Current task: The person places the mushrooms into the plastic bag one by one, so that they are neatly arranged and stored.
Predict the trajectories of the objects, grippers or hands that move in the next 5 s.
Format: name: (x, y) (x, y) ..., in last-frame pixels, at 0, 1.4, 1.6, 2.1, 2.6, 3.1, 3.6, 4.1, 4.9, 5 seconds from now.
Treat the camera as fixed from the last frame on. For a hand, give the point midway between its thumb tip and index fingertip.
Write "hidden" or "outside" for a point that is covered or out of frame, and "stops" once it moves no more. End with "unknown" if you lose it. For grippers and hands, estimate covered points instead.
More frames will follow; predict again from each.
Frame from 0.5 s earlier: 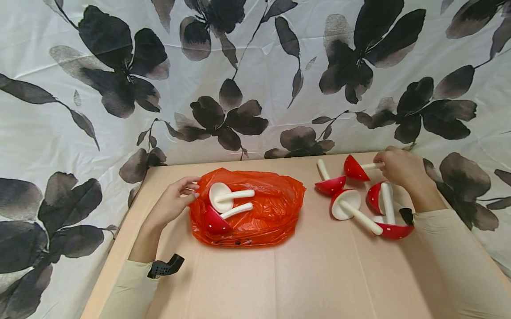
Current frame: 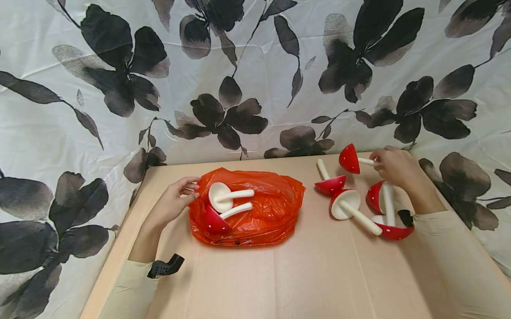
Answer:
red-capped toy mushroom: (354, 159) (333, 151) (331, 152) (320, 156) (312, 161) (303, 160) (292, 160) (280, 160) (264, 165) (263, 165)
right hand: (375, 165) (352, 156) (350, 158) (340, 161) (332, 164) (321, 166) (308, 167) (294, 169) (281, 172) (280, 173)

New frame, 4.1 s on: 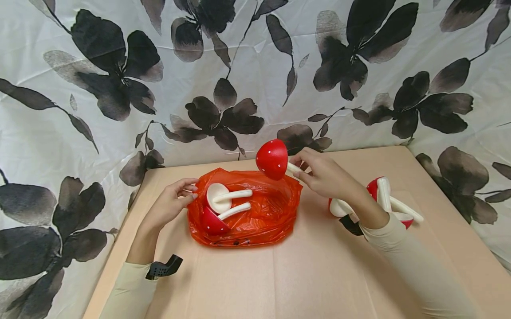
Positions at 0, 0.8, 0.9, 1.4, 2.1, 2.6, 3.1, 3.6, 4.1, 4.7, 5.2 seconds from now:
red-capped toy mushroom: (276, 161) (261, 167) (260, 167) (255, 168) (243, 176) (239, 182) (236, 187) (231, 192) (231, 199) (233, 203) (233, 204)
right hand: (291, 170) (278, 173) (277, 174) (270, 178) (256, 189) (250, 195) (245, 202) (241, 206) (241, 213) (242, 218) (241, 219)

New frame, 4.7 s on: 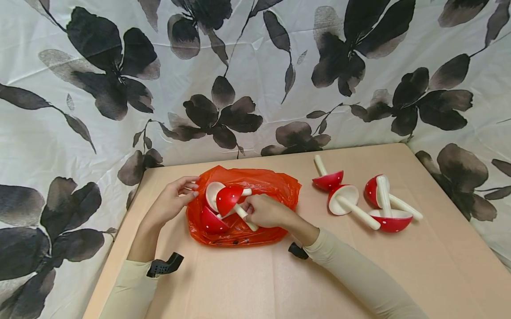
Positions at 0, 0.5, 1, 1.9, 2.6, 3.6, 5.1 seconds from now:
red-capped toy mushroom: (232, 202) (231, 203) (229, 195) (230, 192) stops
right hand: (241, 217) (240, 218) (235, 210) (229, 206) (236, 209) (269, 205) (333, 205)

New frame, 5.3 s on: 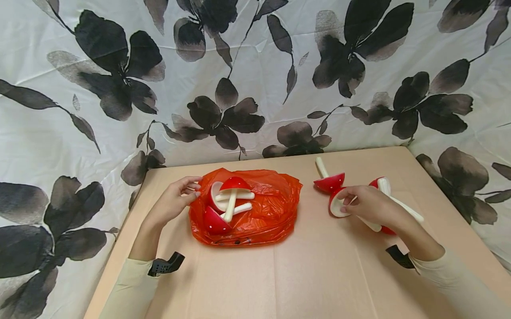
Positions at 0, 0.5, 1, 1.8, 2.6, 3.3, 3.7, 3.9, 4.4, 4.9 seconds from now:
red-capped toy mushroom: (344, 206) (344, 206) (349, 204) (349, 205) (344, 206) (342, 205) (340, 202) (339, 199) (335, 189) (329, 182)
right hand: (338, 207) (343, 208) (350, 208) (353, 212) (349, 215) (349, 213) (347, 212) (346, 209) (341, 199) (333, 193)

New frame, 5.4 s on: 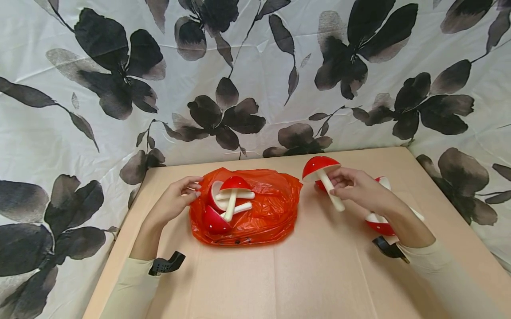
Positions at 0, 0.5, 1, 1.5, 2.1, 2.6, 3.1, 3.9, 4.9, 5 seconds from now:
red-capped toy mushroom: (323, 175) (316, 174) (307, 172) (296, 170) (282, 169) (274, 169) (264, 172) (246, 181) (236, 190) (235, 191)
right hand: (327, 186) (321, 184) (311, 183) (300, 180) (287, 179) (280, 179) (271, 182) (255, 190) (243, 198) (241, 200)

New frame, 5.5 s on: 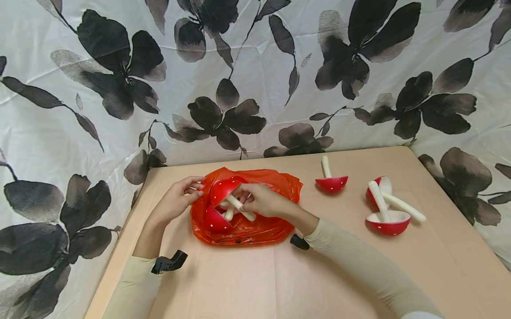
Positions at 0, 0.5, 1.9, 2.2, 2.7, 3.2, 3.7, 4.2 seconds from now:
right hand: (234, 205) (242, 203) (251, 188) (257, 183) (269, 179) (280, 172) (290, 167) (301, 161)

